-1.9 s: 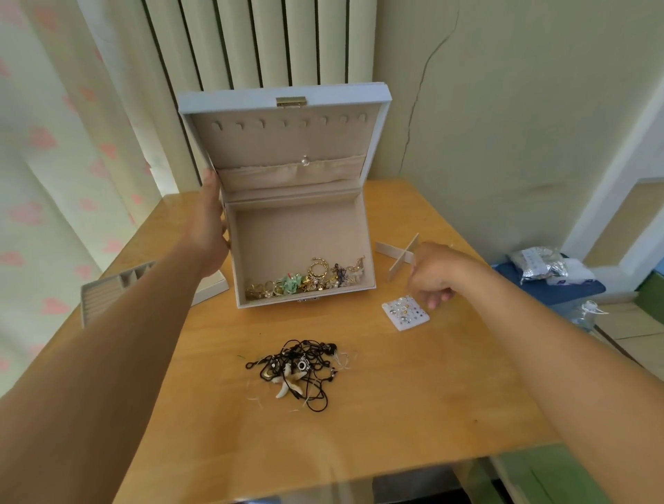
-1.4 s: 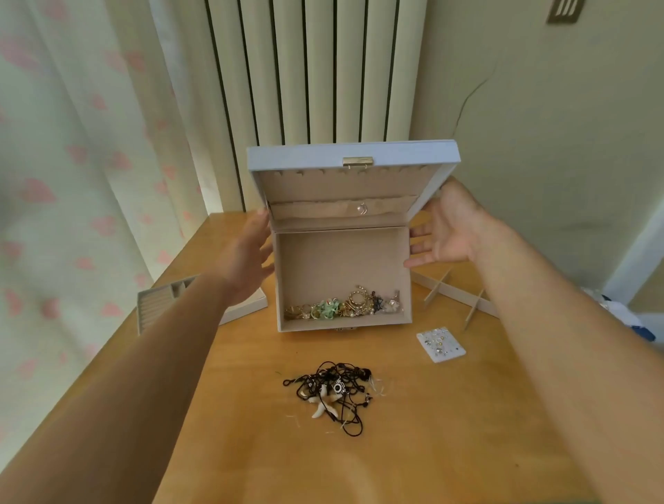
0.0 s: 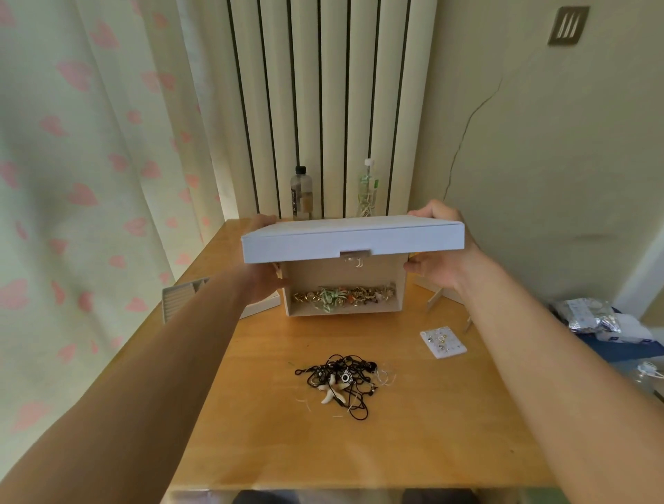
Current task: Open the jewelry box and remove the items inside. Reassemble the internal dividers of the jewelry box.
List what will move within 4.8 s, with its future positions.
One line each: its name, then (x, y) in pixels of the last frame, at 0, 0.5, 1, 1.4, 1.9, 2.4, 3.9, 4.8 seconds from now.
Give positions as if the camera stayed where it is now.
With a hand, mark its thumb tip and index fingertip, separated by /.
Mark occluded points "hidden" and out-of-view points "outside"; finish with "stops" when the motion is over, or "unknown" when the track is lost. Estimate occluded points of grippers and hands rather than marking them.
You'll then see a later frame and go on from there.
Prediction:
white jewelry box: (348, 260) (356, 291) (366, 326) (365, 335) (361, 330) (358, 328) (346, 260) (349, 266)
pile of gold jewelry: (345, 297) hidden hidden hidden hidden hidden (357, 350) (357, 350)
mint ribbon pearl earring: (332, 298) hidden hidden hidden hidden hidden (334, 323) (334, 323)

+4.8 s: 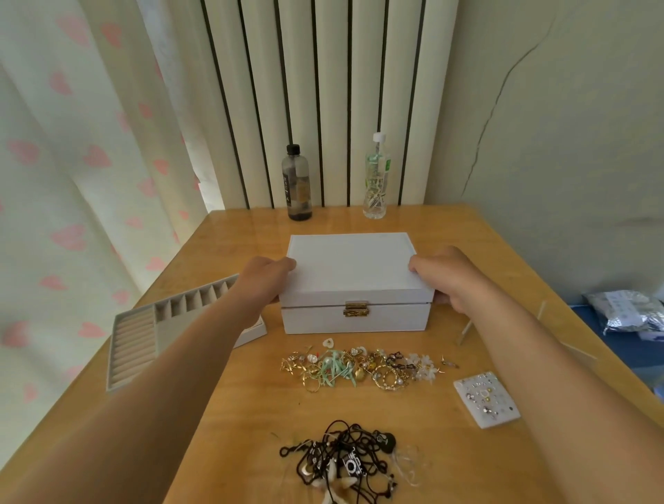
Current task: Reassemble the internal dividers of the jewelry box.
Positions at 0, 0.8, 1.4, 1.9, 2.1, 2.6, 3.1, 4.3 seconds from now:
white jewelry box: (355, 286) (352, 256) (351, 257) (352, 260) (352, 254) stops
beige cross divider insert: (469, 326) (469, 326) (469, 326) (469, 326) (469, 326) (513, 326) (515, 324) (356, 270)
left hand: (293, 260)/(290, 274) (290, 209)/(297, 203) (304, 270)/(293, 259) (292, 294)/(300, 285) (301, 259)/(284, 241) (458, 298)/(473, 283) (465, 300)/(470, 308) (322, 263)/(325, 268)
right hand: (414, 266)/(413, 271) (411, 210)/(394, 196) (404, 260)/(400, 250) (415, 280)/(399, 274) (480, 274)/(467, 277) (561, 336)/(584, 347) (588, 343)/(592, 350) (416, 263)/(406, 265)

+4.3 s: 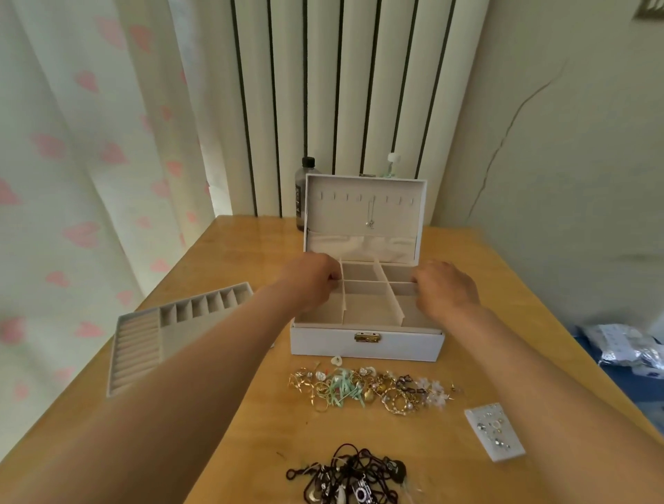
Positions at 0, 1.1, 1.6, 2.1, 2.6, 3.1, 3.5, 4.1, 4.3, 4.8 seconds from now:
beige cross divider insert: (367, 288) (365, 305) (367, 307) (366, 308) stops
left hand: (334, 278)/(336, 283) (329, 300)/(338, 290) (351, 304)/(345, 298) (353, 307)/(343, 295) (353, 309)/(343, 297) (342, 301)/(338, 303) (342, 301)/(338, 305) (346, 300)/(340, 294) (345, 300)/(341, 297) (340, 294)/(334, 303)
right hand: (428, 286)/(418, 286) (399, 292)/(394, 292) (372, 306)/(373, 296) (373, 308)/(373, 298) (371, 307)/(372, 295) (382, 300)/(386, 310) (376, 302)/(386, 308) (376, 302)/(374, 292) (378, 302)/(380, 303) (379, 299)/(378, 298)

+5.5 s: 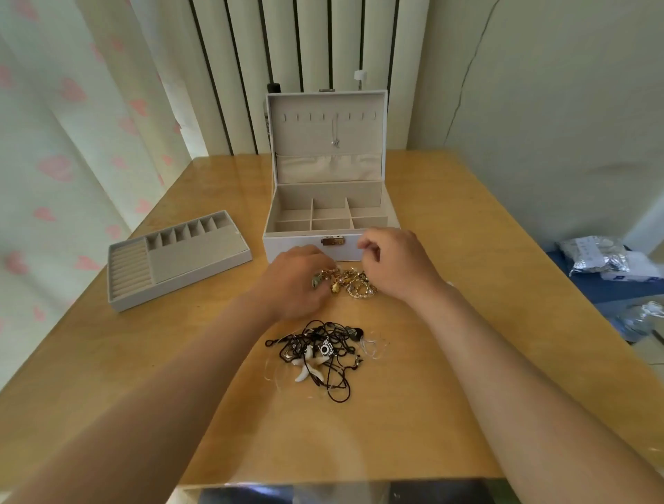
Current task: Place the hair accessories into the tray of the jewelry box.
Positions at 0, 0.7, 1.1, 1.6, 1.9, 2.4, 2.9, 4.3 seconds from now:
mint ribbon pearl earring: (317, 280) (317, 280) (317, 280) (317, 280) (317, 283) (324, 266) (321, 270) (350, 242)
left hand: (331, 281)/(335, 266) (316, 286)/(325, 261) (310, 290)/(317, 276) (303, 266)/(307, 267) (300, 273)/(308, 267) (319, 282)/(316, 271) (314, 257)/(317, 254) (277, 250)/(290, 244)
right hand: (372, 247)/(359, 246) (337, 275)/(328, 264) (332, 277)/(324, 267) (308, 290)/(309, 272) (324, 268)/(321, 266) (330, 254)/(320, 247) (327, 258)/(316, 244) (359, 229)/(354, 230)

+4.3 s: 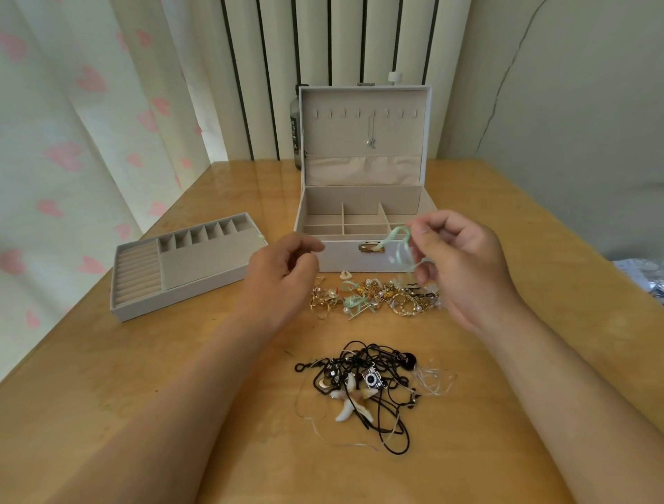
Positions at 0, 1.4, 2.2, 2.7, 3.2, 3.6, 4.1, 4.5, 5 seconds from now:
mint ribbon pearl earring: (398, 247) (361, 288) (348, 293) (356, 290) (341, 314) (342, 309) (342, 279) (317, 280) (303, 273)
left hand: (311, 253)/(326, 248) (359, 262)/(364, 251) (355, 276)/(356, 275) (355, 283)/(361, 285) (364, 270)/(371, 298) (360, 279)/(365, 300) (346, 261)/(361, 281) (332, 257)/(338, 267) (314, 244)/(320, 248)
right hand: (413, 231)/(407, 231) (372, 268)/(362, 258) (359, 274)/(360, 268) (371, 273)/(364, 266) (363, 275)/(356, 263) (368, 270)/(357, 260) (363, 271)/(350, 260) (361, 277)/(350, 262) (345, 299)/(344, 286)

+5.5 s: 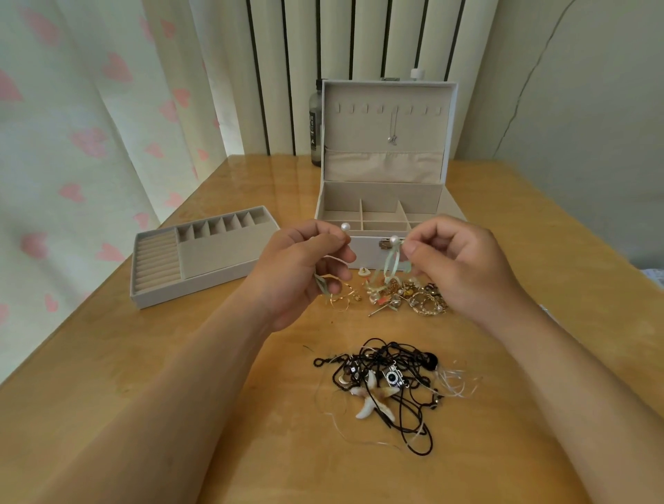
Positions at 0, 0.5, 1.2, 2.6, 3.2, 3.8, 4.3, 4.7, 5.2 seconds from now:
mint ribbon pearl earring: (329, 268) (348, 279) (347, 277) (340, 276) (312, 247) (355, 287) (349, 297) (346, 296) (310, 197)
mint ribbon pearl earring: (393, 260) (392, 267) (405, 260) (415, 230) (439, 233) (371, 258) (361, 272) (360, 265) (311, 169)
left hand: (342, 241)/(346, 246) (375, 258)/(381, 261) (373, 256)/(374, 258) (362, 253)/(365, 262) (321, 219)/(329, 224) (374, 248)/(383, 255) (375, 265)/(378, 270) (378, 263)/(386, 264) (313, 229)/(320, 221)
right hand: (405, 246)/(402, 251) (394, 256)/(391, 262) (413, 243)/(405, 240) (444, 227)/(436, 211) (455, 224)/(443, 208) (389, 246)/(390, 235) (381, 260)/(364, 234) (384, 253)/(373, 238) (342, 169)/(328, 154)

